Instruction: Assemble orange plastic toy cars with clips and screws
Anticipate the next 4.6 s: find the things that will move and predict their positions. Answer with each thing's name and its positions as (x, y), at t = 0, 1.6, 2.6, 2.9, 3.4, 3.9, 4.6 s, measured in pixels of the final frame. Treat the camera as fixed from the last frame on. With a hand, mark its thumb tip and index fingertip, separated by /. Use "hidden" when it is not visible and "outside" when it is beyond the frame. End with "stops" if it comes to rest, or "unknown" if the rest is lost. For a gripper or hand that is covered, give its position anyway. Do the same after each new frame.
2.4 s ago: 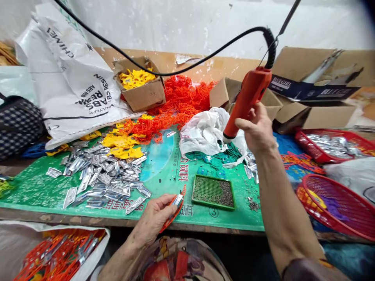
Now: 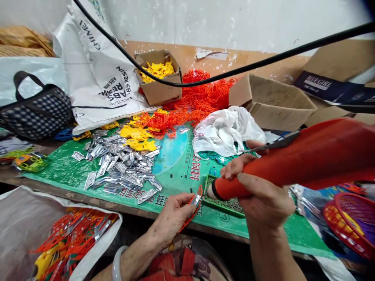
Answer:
red electric screwdriver: (293, 162) (285, 166) (307, 174) (283, 169) (275, 172) (274, 170) (273, 159)
right hand: (239, 172)/(248, 148) (229, 177)/(239, 159) (234, 179)/(244, 159) (240, 175)/(254, 161) (235, 177)/(246, 173) (235, 176)/(245, 172) (218, 180)/(224, 170)

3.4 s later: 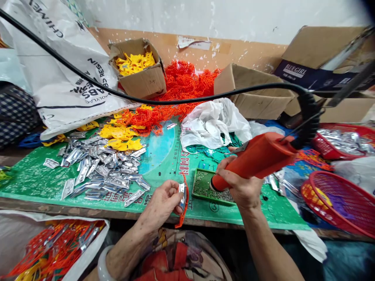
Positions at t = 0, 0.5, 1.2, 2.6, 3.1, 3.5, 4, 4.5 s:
orange plastic toy car frame: (183, 202) (183, 202) (183, 207) (181, 205) (160, 199) (146, 205) (149, 200) (159, 191)
red electric screwdriver: (255, 160) (254, 159) (248, 149) (260, 161) (256, 86) (261, 100) stops
yellow plastic car hood: hidden hidden hidden hidden hidden hidden (159, 162) (178, 174)
left hand: (185, 192)/(182, 192) (186, 189)/(185, 190) (188, 191)/(187, 192) (182, 196)/(180, 194) (155, 195)/(160, 181) (144, 191)/(149, 183) (149, 184)/(154, 174) (166, 183)/(169, 169)
right hand: (219, 169)/(229, 165) (218, 168)/(228, 163) (197, 175)/(203, 164) (204, 173)/(205, 162) (177, 143)/(199, 117) (123, 153)/(125, 146) (161, 155)/(161, 154) (183, 168)/(176, 167)

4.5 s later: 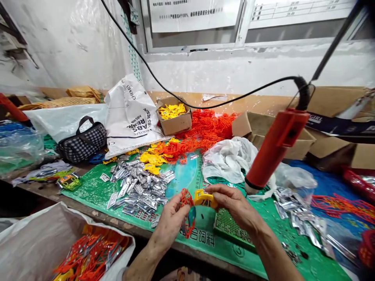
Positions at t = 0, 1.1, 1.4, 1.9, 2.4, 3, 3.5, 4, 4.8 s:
orange plastic toy car frame: (187, 212) (202, 208) (202, 208) (203, 212) (205, 242) (204, 247) (206, 256) (207, 259) (204, 260)
yellow plastic car hood: (205, 198) (228, 220) (228, 221) (226, 221) (206, 210) (209, 215) (212, 222) (211, 221) (209, 227)
left hand: (194, 206)/(196, 194) (215, 231)/(226, 216) (220, 238)/(229, 219) (210, 240)/(229, 223) (208, 218)/(211, 218) (209, 214)/(211, 222) (212, 219)/(213, 224) (212, 218)/(211, 220) (214, 229)/(215, 241)
right hand: (210, 193)/(203, 192) (225, 245)/(226, 200) (220, 247)/(224, 202) (215, 242)/(220, 205) (210, 211)/(203, 205) (210, 213)/(203, 209) (211, 234)/(212, 232) (212, 224)/(206, 215) (276, 195)/(287, 181)

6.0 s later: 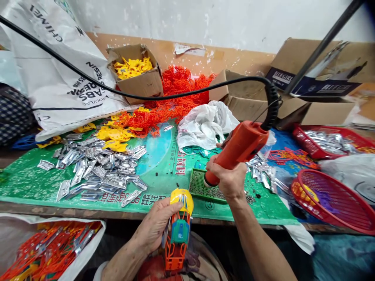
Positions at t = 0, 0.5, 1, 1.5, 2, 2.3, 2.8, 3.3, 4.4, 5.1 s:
orange plastic toy car frame: (178, 235) (179, 235) (179, 237) (180, 237) (179, 235) (180, 230) (196, 197) (203, 193) (179, 230) (179, 232)
red electric screwdriver: (237, 151) (236, 153) (239, 155) (242, 156) (243, 155) (249, 151) (266, 144) (302, 138) (241, 154) (238, 155)
yellow plastic car hood: (182, 201) (183, 201) (183, 203) (184, 203) (183, 202) (181, 196) (197, 171) (207, 169) (183, 198) (184, 199)
left hand: (187, 204)/(187, 208) (189, 204)/(189, 208) (189, 205)/(189, 208) (189, 204)/(189, 208) (187, 203)/(189, 206) (182, 197)/(185, 198) (196, 172)/(202, 169) (208, 170)/(213, 170) (188, 199)/(188, 202) (189, 201)/(189, 205)
right hand: (208, 162)/(213, 163) (207, 165)/(212, 164) (208, 166)/(213, 168) (210, 168)/(214, 169) (212, 167)/(215, 167) (214, 164)/(218, 163) (221, 159)/(225, 161) (239, 157)/(245, 158) (207, 168)/(212, 170) (205, 170)/(209, 172)

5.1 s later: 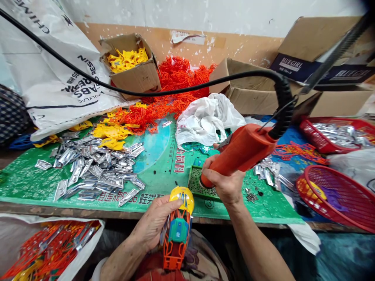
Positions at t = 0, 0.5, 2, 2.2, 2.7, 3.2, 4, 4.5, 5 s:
red electric screwdriver: (239, 153) (257, 146) (273, 153) (271, 152) (267, 151) (270, 162) (243, 154) stops
right hand: (203, 169)/(208, 171) (211, 164)/(218, 166) (208, 181)/(222, 146) (209, 179)/(219, 146) (207, 178)/(219, 144) (197, 185)/(203, 179) (204, 170)/(209, 171) stops

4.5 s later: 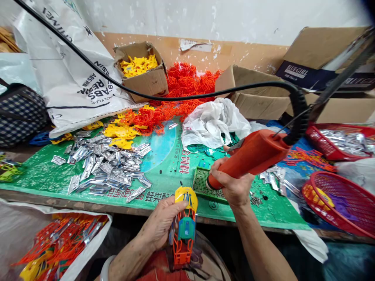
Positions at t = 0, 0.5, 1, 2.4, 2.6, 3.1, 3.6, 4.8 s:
red electric screwdriver: (249, 158) (249, 158) (279, 163) (285, 166) (262, 153) (246, 154) (244, 156) (266, 161)
right hand: (213, 170)/(217, 171) (212, 170)/(217, 173) (220, 184)/(236, 155) (217, 183)/(229, 159) (217, 168)/(225, 164) (210, 167)/(215, 169) (208, 168)/(211, 171) (204, 185)/(218, 150)

